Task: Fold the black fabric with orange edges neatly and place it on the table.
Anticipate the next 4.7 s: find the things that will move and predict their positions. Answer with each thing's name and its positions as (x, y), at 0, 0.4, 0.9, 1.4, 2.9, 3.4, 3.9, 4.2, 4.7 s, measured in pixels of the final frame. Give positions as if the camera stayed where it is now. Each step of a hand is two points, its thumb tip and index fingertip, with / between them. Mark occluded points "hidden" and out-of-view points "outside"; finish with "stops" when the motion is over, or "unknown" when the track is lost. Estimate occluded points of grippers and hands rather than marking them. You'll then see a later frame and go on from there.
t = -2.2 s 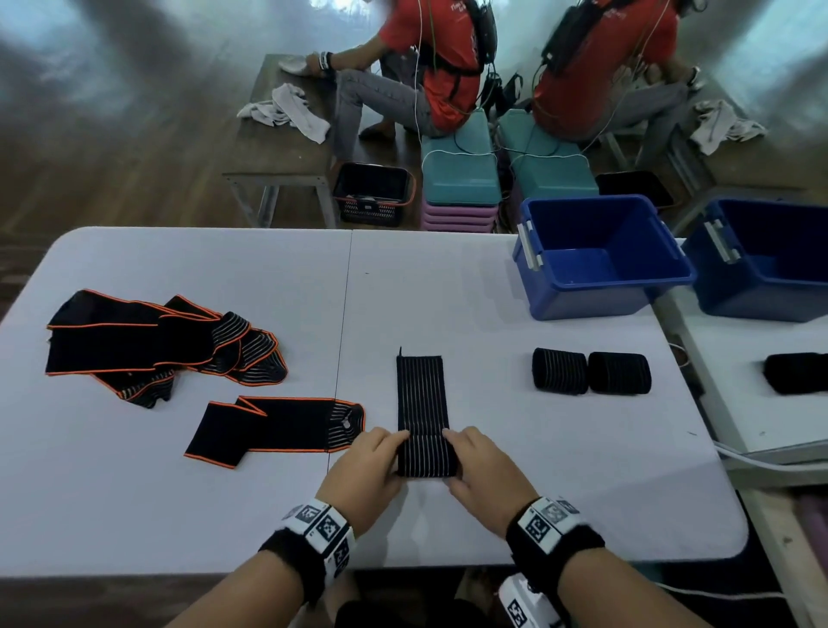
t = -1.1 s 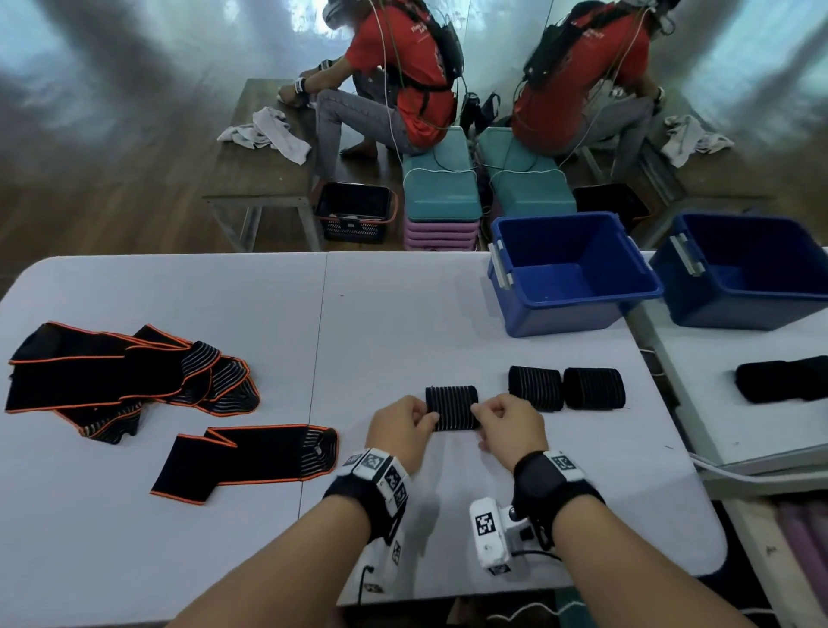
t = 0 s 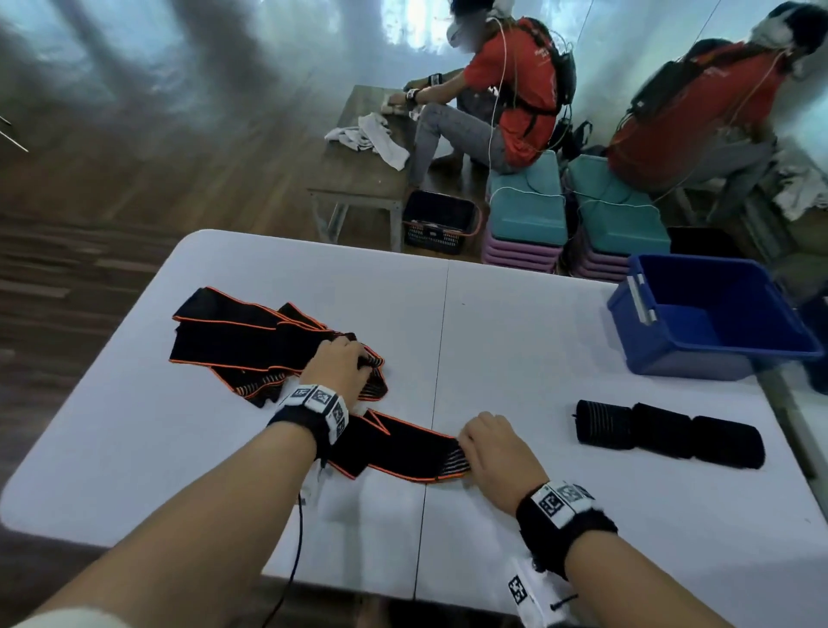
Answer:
black wrap with orange edges: (395, 447) (433, 455) (641, 377) outside (519, 425) (523, 420) (527, 422) (528, 420) (529, 415)
black wrap with orange edges: (298, 347) (270, 291) (498, 290) outside hidden hidden hidden hidden hidden
left hand: (370, 362)/(364, 351) (343, 255)/(352, 251) (540, 102)/(550, 58) outside (502, 526)/(510, 523) (510, 500)/(505, 519) (490, 531)/(509, 507) (493, 506)/(498, 490) (507, 509)/(509, 476)
right hand: (466, 438)/(463, 447) (449, 364)/(500, 380) (720, 189)/(706, 126) outside (536, 303)/(538, 308) (541, 571)/(521, 509) (547, 554)/(523, 513) (543, 517)/(536, 503) (530, 517)/(530, 483)

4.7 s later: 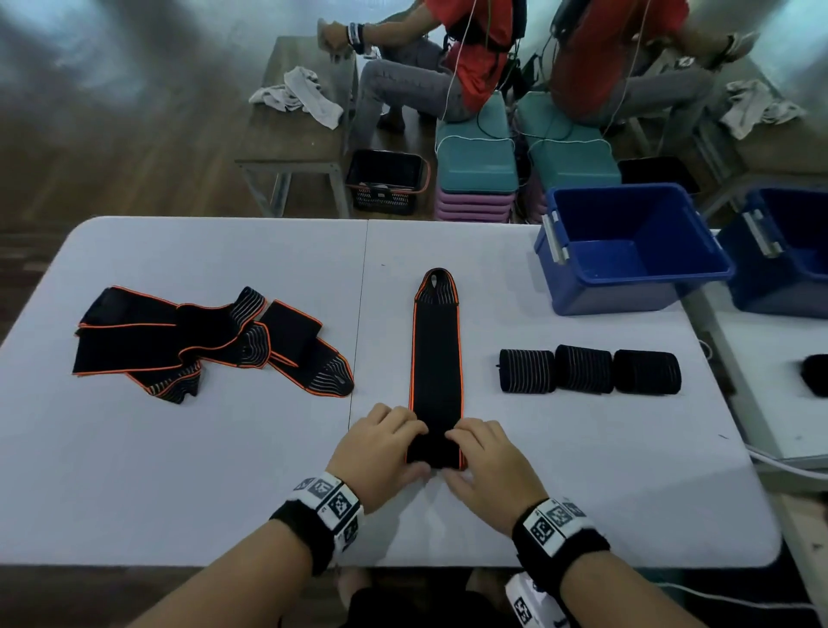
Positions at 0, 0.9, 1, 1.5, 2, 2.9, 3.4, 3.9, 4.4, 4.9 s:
black wrap with orange edges: (437, 373) (438, 397) (438, 404) (437, 421) (435, 439) (618, 448) (671, 443) stops
black wrap with orange edges: (304, 350) (304, 350) (304, 350) (304, 350) (304, 350) (304, 350) (304, 350) (304, 350) (291, 352) (296, 295)
black wrap with orange edges: hidden hidden hidden hidden hidden hidden hidden (191, 330) (174, 324) (92, 266)
left hand: (423, 467)/(426, 435) (420, 474)/(420, 425) (405, 489)/(415, 439) (411, 454)/(411, 439) (417, 444)/(403, 455) (617, 412)/(627, 435) (647, 425)/(620, 414) (293, 376)/(294, 369) (240, 336)/(237, 338) (133, 186)/(103, 174)
right hand: (447, 472)/(447, 439) (449, 481)/(452, 430) (456, 485)/(451, 434) (455, 452)/(460, 430) (459, 446)/(467, 462) (645, 426)/(610, 438) (692, 409)/(700, 405) (359, 390)/(355, 367) (328, 360)/(337, 369) (287, 212)/(268, 205)

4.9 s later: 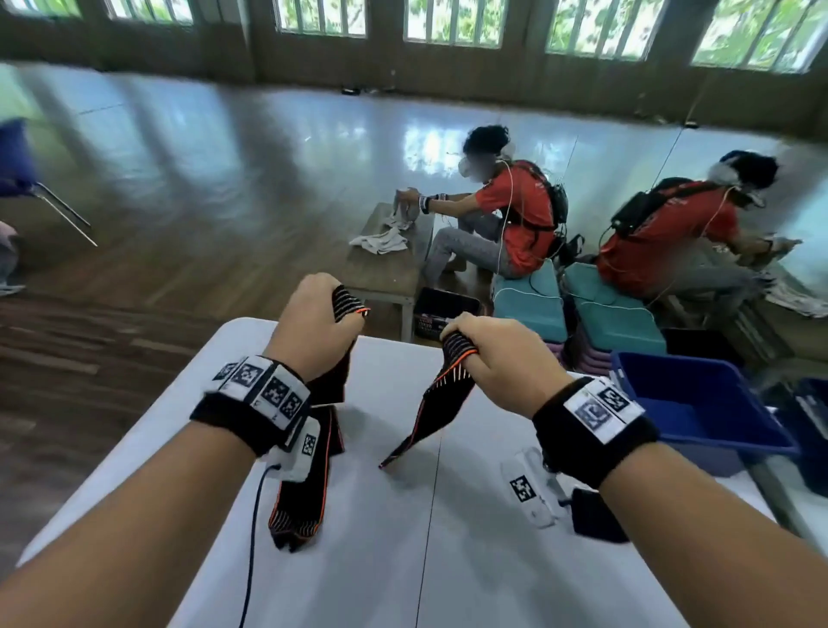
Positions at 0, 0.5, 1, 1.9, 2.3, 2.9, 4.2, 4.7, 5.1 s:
black wrap with orange edges: (437, 404) (581, 417) (631, 400) (545, 449) (501, 511) (514, 504) (513, 503) (512, 503) (506, 515)
black wrap with orange edges: (335, 363) (562, 461) (635, 440) hidden hidden hidden hidden hidden hidden
left hand: (357, 315)/(342, 306) (593, 213)/(566, 226) (695, 227)/(697, 204) (535, 553)/(561, 543) (487, 589)/(487, 593) (472, 598)/(488, 576) (481, 604)/(495, 565) (484, 559)/(491, 534) (465, 610)/(479, 559)
right hand: (459, 347)/(446, 340) (581, 236)/(586, 185) (723, 219)/(716, 207) (574, 288)/(580, 297) (516, 401)/(523, 401) outside/(516, 608) (533, 615)/(521, 574) (524, 571)/(520, 538) (522, 599)/(516, 545)

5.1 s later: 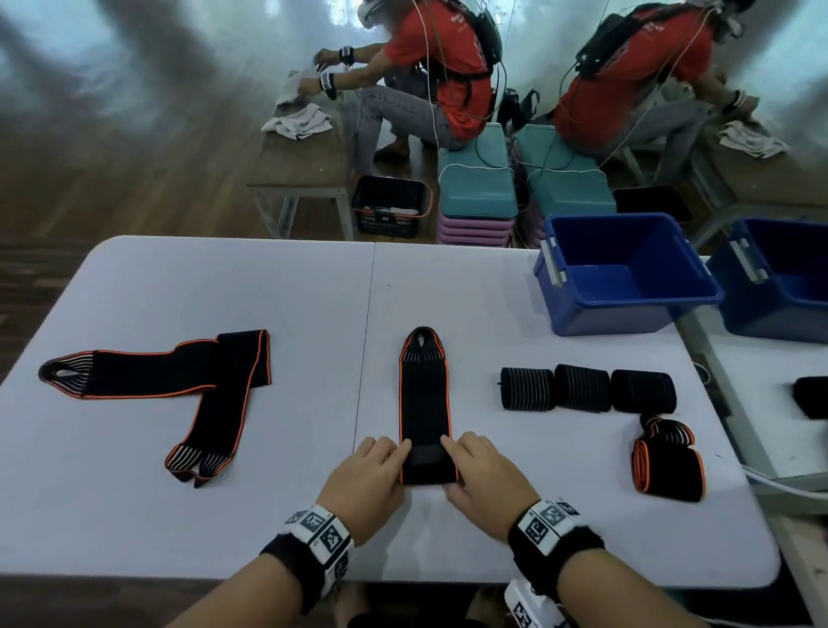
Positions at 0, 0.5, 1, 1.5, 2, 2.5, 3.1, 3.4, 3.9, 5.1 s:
black wrap with orange edges: (669, 466) (669, 466) (669, 466) (669, 466) (669, 466) (689, 462) (668, 458) stops
black wrap with orange edges: (424, 409) (425, 412) (426, 434) (427, 436) (583, 444) (638, 463) (619, 452) stops
black wrap with orange edges: (224, 410) (224, 410) (224, 410) (224, 410) (224, 410) (224, 410) (224, 410) (224, 410) (237, 364) (464, 318)
black wrap with orange edges: (136, 373) (136, 373) (136, 373) (136, 373) (136, 373) (136, 373) (136, 373) (136, 373) (158, 374) (403, 324)
left hand: (394, 497)/(406, 451) (404, 439)/(404, 429) (415, 457)/(409, 447) (412, 424)/(399, 453) (567, 409)/(565, 430) (624, 438)/(597, 448) (269, 447)/(262, 433) (199, 468)/(193, 454) (72, 363)/(51, 367) (466, 24)/outside
right hand: (446, 479)/(442, 432) (442, 434)/(449, 420) (442, 462)/(440, 449) (432, 437)/(435, 432) (598, 411)/(559, 417) (673, 469)/(689, 455) (344, 393)/(350, 390) (220, 463)/(209, 428) (241, 381)/(210, 358) (457, 116)/(482, 54)

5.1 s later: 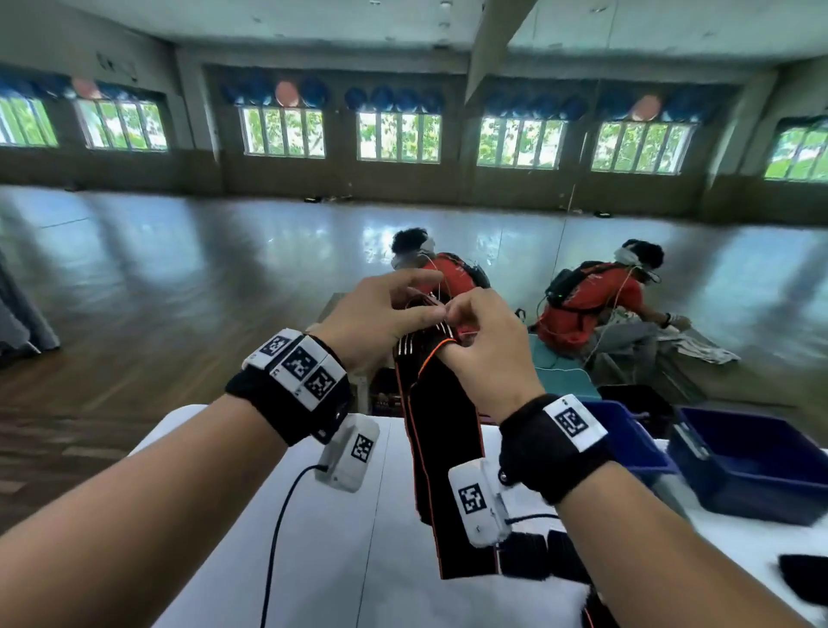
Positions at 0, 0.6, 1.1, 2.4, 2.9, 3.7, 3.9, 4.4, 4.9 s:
black wrap with orange edges: (453, 447) (482, 427) (450, 422) (433, 564) (437, 559) (436, 552) (436, 553) (429, 565) (427, 576)
left hand: (444, 316)/(443, 281) (485, 321)/(499, 281) (476, 318)/(491, 290) outside outside outside/(429, 616) outside/(426, 616) outside/(418, 600) outside/(419, 616)
right hand: (443, 342)/(450, 324) (496, 305)/(503, 288) (481, 302)/(491, 305) (433, 552)/(437, 535) outside (450, 627)/(450, 606) outside/(449, 617) (455, 627)/(451, 581) outside/(444, 611)

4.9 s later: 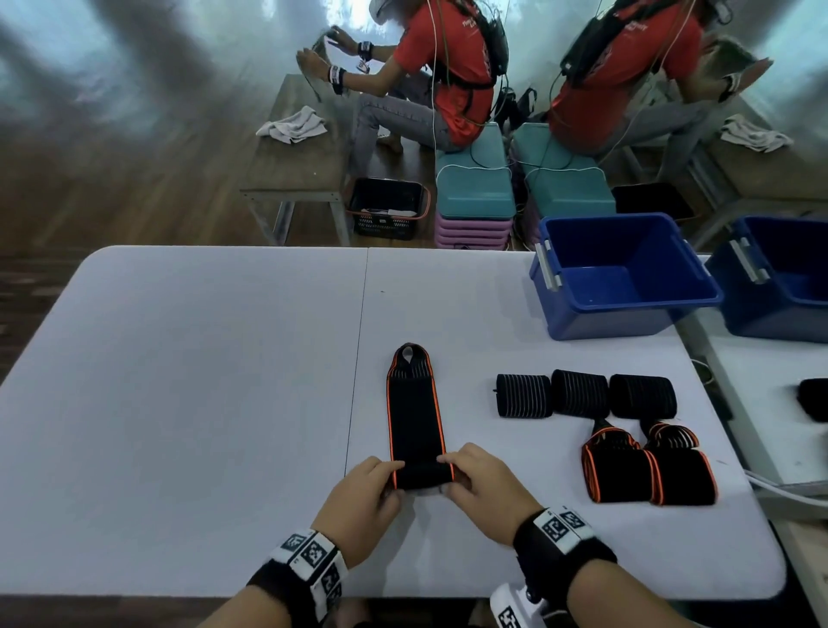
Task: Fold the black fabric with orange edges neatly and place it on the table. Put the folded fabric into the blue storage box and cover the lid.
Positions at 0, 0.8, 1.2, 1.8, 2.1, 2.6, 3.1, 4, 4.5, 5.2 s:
black wrap with orange edges: (417, 425) (421, 447) (420, 454) (478, 449) (552, 467) (555, 465) (555, 465) (555, 465) (549, 466) (341, 515)
blue plastic storage box: (622, 276) (622, 276) (622, 276) (622, 276) (622, 276) (622, 276) (541, 273) (385, 482) stops
left hand: (398, 488)/(409, 465) (400, 476)/(396, 479) (400, 461)/(386, 467) (470, 413)/(487, 425) (551, 474)/(544, 461) (584, 348)/(553, 328) (489, 289)/(487, 284) (251, 536)/(247, 551) (295, 453)/(293, 457) (296, 459)/(294, 460)
right hand: (447, 480)/(436, 459) (444, 478)/(445, 478) (432, 458)/(438, 443) (503, 430)/(488, 446) (627, 454)/(625, 463) (732, 316)/(735, 315) (625, 306)/(608, 288) (534, 508)/(525, 510) (555, 494)/(565, 468) (365, 513)/(368, 510)

